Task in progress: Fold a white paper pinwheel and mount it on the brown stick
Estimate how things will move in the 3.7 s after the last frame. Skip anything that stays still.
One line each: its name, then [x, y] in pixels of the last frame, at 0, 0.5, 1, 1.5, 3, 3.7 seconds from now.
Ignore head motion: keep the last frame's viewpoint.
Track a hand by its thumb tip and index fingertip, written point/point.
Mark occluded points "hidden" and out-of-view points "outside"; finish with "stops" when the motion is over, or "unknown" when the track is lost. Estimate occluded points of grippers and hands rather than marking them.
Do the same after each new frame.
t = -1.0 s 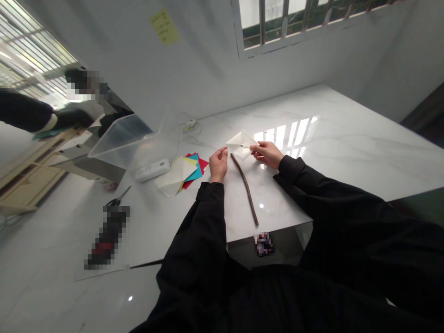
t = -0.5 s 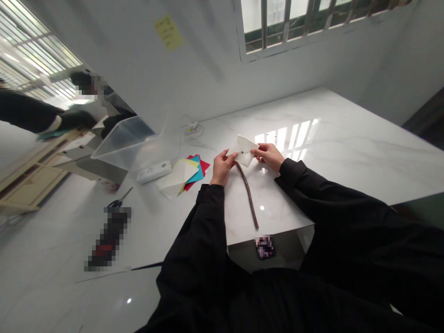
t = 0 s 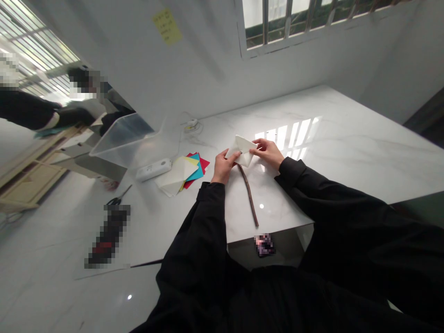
left hand: [242, 152]/[239, 150] [245, 153]/[242, 150] [244, 152]/[241, 151] [233, 150]/[230, 150] [235, 145]/[236, 151] [238, 154]/[233, 150]
right hand: [249, 151]/[252, 148] [241, 157]/[242, 155] [244, 154]/[245, 153] [267, 143]/[264, 144] [247, 151]/[245, 134] [258, 136]/[261, 137]

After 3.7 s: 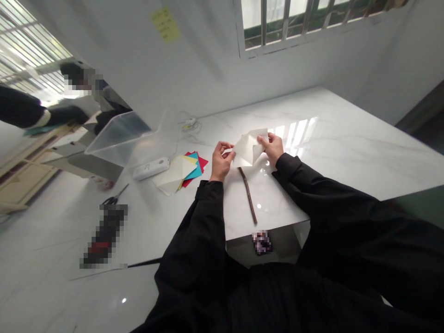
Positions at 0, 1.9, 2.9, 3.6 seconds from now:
white folded paper: [248, 148] [283, 114] [302, 127] [302, 127]
left hand: [236, 153]/[232, 149] [222, 147]/[222, 138] [226, 149]/[224, 146] [225, 149]/[226, 149]
right hand: [256, 135]/[259, 136] [290, 116]/[290, 100] [283, 129]/[284, 122] [245, 147]/[246, 153]

